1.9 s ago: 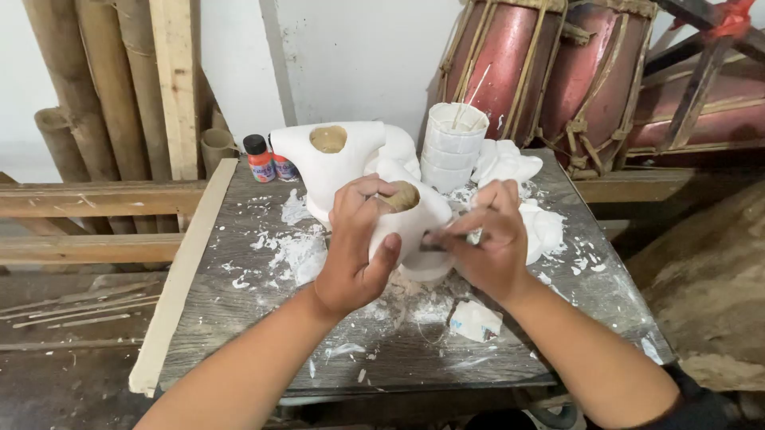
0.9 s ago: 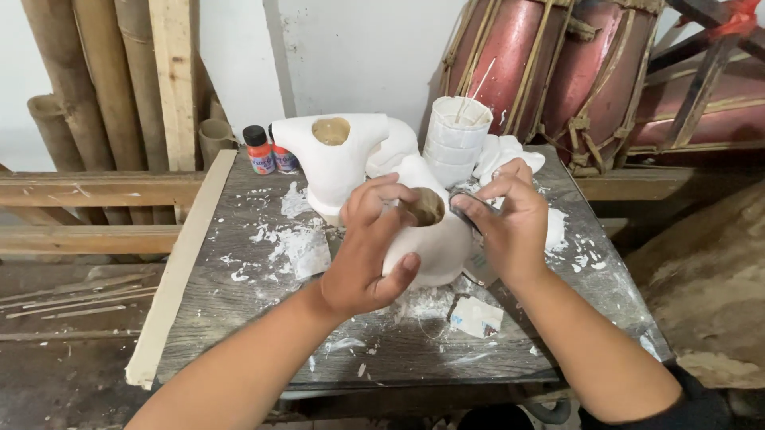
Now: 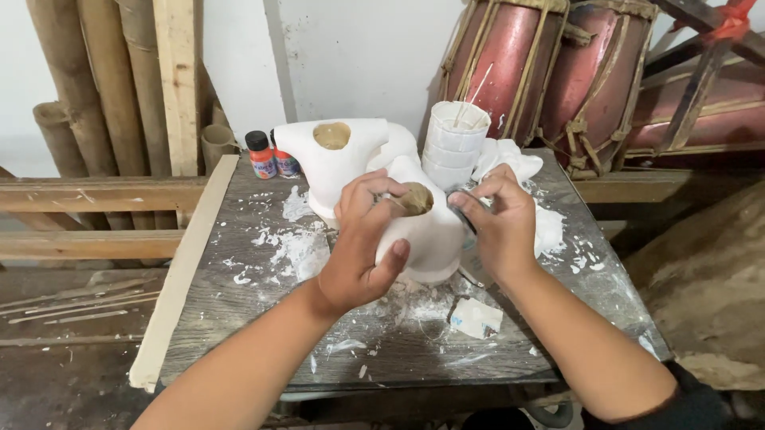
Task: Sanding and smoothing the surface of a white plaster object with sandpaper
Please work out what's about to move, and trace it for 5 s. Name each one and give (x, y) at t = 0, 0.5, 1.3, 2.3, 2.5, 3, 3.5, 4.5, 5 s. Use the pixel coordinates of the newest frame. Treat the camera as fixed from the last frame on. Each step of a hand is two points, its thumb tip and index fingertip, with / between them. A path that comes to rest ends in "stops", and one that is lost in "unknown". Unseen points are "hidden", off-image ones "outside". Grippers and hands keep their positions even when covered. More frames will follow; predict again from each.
small dark gray sandpaper piece: (461, 208) (442, 234) (455, 209) (442, 225) (455, 207) (441, 229) (458, 204) (435, 246) (459, 204)
left hand: (410, 245)/(411, 220) (409, 248)/(409, 226) (393, 222)/(396, 207) (396, 230)/(395, 214) (394, 220)/(393, 207) (398, 230)/(396, 217) (395, 226)/(398, 212) (410, 244)/(411, 219) (408, 245)/(405, 222)
right hand: (451, 195)/(470, 205) (441, 221)/(458, 230) (443, 199)/(463, 213) (436, 209)/(452, 223) (444, 192)/(463, 204) (429, 212)/(450, 225) (446, 192)/(460, 207) (429, 236)/(451, 244) (453, 192)/(472, 203)

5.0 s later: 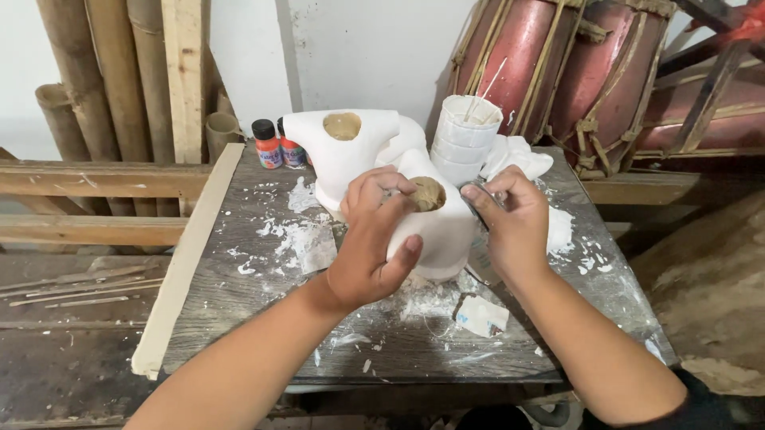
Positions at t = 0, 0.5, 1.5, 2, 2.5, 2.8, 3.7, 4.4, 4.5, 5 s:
small dark gray sandpaper piece: (471, 201) (451, 240) (466, 214) (455, 229) (475, 202) (470, 202) (467, 195) (487, 188) (488, 187) (469, 207)
left hand: (421, 241)/(417, 217) (428, 243)/(424, 220) (422, 241)/(418, 217) (421, 242)/(420, 219) (416, 233)/(415, 214) (413, 231)/(412, 212) (415, 234)/(414, 214) (409, 230)/(407, 212) (416, 231)/(408, 203) (444, 247)/(425, 197)
right hand: (465, 189)/(484, 200) (443, 230)/(466, 229) (462, 193)/(476, 208) (449, 214)/(466, 226) (466, 188)/(488, 201) (460, 192)/(481, 207) (459, 184)/(476, 198) (482, 163)/(496, 176) (487, 162)/(499, 168) (467, 187)/(476, 178)

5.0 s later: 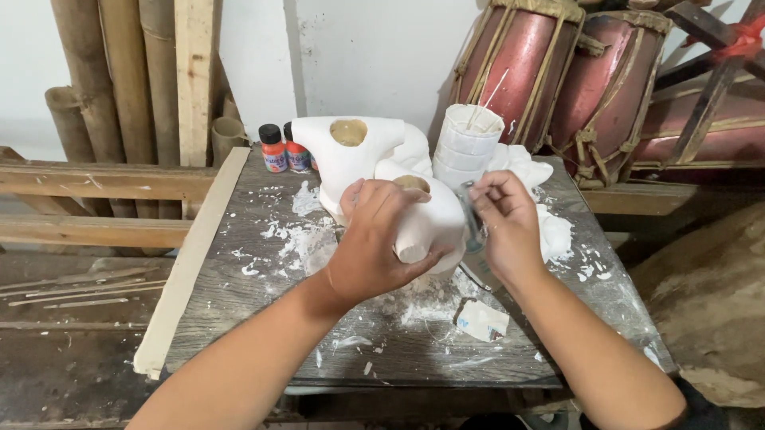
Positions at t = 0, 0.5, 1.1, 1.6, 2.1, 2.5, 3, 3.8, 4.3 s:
white plaster-coated torso figure: (430, 223) (433, 262) (417, 256) (416, 251) (421, 247) (422, 256) (423, 252) stops
small dark gray sandpaper piece: (471, 213) (453, 211) (435, 220) (435, 224) (413, 272) (436, 246) (420, 270) (444, 227) (423, 264)
left hand: (447, 250)/(430, 200) (438, 246)/(418, 207) (416, 216)/(394, 189) (401, 203)/(387, 191) (408, 218)/(395, 195) (407, 220)/(400, 196) (412, 222)/(401, 195) (406, 215)/(393, 191) (417, 222)/(408, 193)
right hand: (470, 192)/(478, 184) (444, 241)/(440, 206) (436, 244)/(433, 236) (445, 246)/(441, 238) (414, 291)/(416, 287) (452, 255)/(449, 253) (419, 290)/(420, 286) (456, 236)/(455, 231) (421, 283)/(420, 277)

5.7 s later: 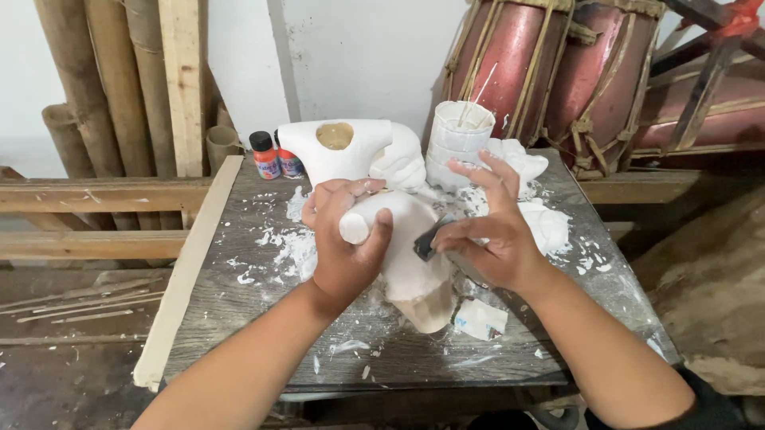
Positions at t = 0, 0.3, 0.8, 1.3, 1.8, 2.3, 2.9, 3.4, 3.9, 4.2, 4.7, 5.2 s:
white plaster-coated torso figure: (411, 258) (410, 256) (409, 253) (407, 254) (407, 254) (410, 254) (404, 252) (413, 254) (411, 246) (412, 247) (407, 251) (439, 262)
small dark gray sandpaper piece: (429, 241) (430, 246) (410, 280) (417, 266) (423, 250) (441, 214) (416, 248) (457, 190) (450, 208) (446, 219) hidden hidden
reddish-brown sandpaper sheet with pale printed backing: (468, 254) (468, 254) (468, 254) (468, 254) (468, 254) (468, 254) (468, 254) (468, 254) (461, 252) (469, 233) (451, 171) (474, 199)
left hand: (388, 212)/(376, 193) (387, 210)/(376, 189) (392, 215)/(379, 189) (387, 213)/(374, 180) (389, 215)/(376, 184) (391, 216)/(377, 187) (383, 215)/(371, 178) (405, 238)/(393, 202) (412, 235)/(398, 200) (416, 239)/(399, 194) (352, 209)/(339, 159) (363, 211)/(386, 184)
right hand: (437, 245)/(437, 242) (438, 249)/(433, 244) (420, 287)/(420, 280) (431, 273)/(430, 270) (431, 247)/(432, 245) (450, 215)/(454, 225) (421, 263)/(422, 260) (452, 190)/(453, 171) (453, 270)/(467, 264) (484, 237)/(463, 202) (451, 256)/(441, 183) (461, 227)/(466, 213)

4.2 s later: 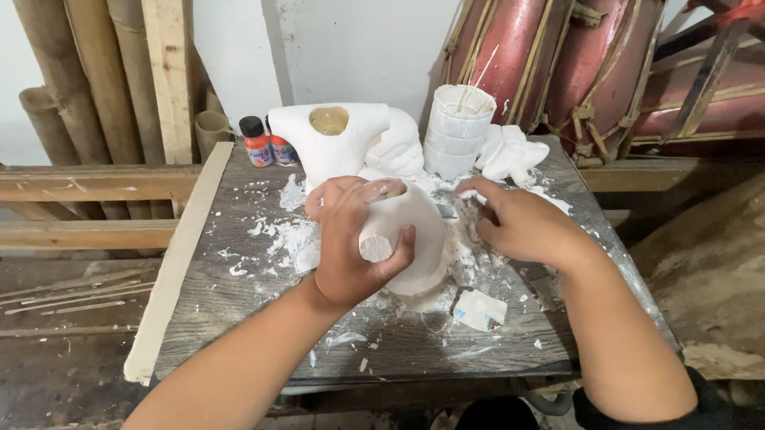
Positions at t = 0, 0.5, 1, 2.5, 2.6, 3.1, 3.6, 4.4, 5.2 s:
white plaster-coated torso figure: (411, 241) (406, 245) (439, 256) (410, 234) (410, 235) (408, 226) (409, 228) (404, 237) (413, 236)
reddish-brown sandpaper sheet with pale printed backing: (472, 227) (454, 161) (478, 191) (462, 191) (468, 199) (446, 216) (443, 222) (423, 248) (442, 229)
left hand: (415, 233)/(397, 186) (347, 202)/(334, 149) (359, 205)/(383, 175) (441, 252)/(402, 184) (438, 247)/(397, 183) (424, 220)/(398, 172) (424, 225)/(398, 177) (428, 224)/(397, 158) (435, 232)/(414, 170)
right hand: (485, 229)/(462, 193) (450, 249)/(441, 174) (461, 219)/(466, 205) (461, 182)/(479, 170) (463, 179)/(475, 166) (453, 182)/(454, 173) (446, 178)/(439, 168) (439, 230)/(414, 214) (453, 202)/(435, 184)

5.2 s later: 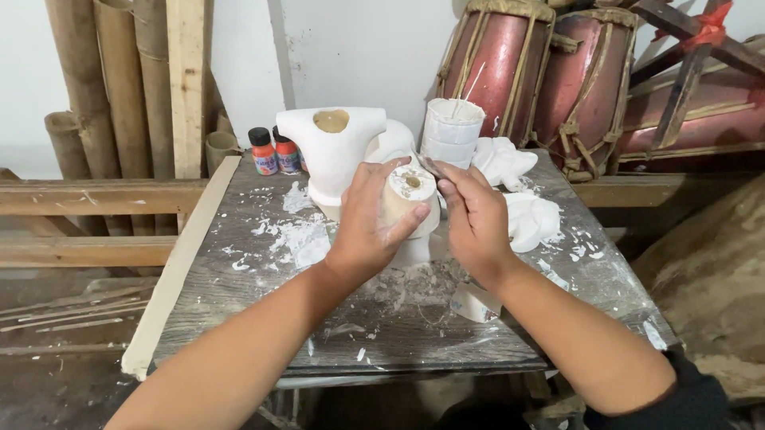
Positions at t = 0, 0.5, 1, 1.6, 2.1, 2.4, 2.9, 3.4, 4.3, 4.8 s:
reddish-brown sandpaper sheet with pale printed backing: (430, 168) (421, 185) (425, 170) (429, 168) (433, 169) (429, 168) (431, 173) stops
right hand: (445, 178)/(427, 163) (438, 206)/(411, 191) (447, 191)/(426, 172) (437, 180)/(424, 178) (447, 187)/(436, 163) (439, 193)/(426, 163) (444, 193)/(429, 169) (441, 190)/(425, 175) (449, 187)/(431, 170) (452, 190)/(438, 168)

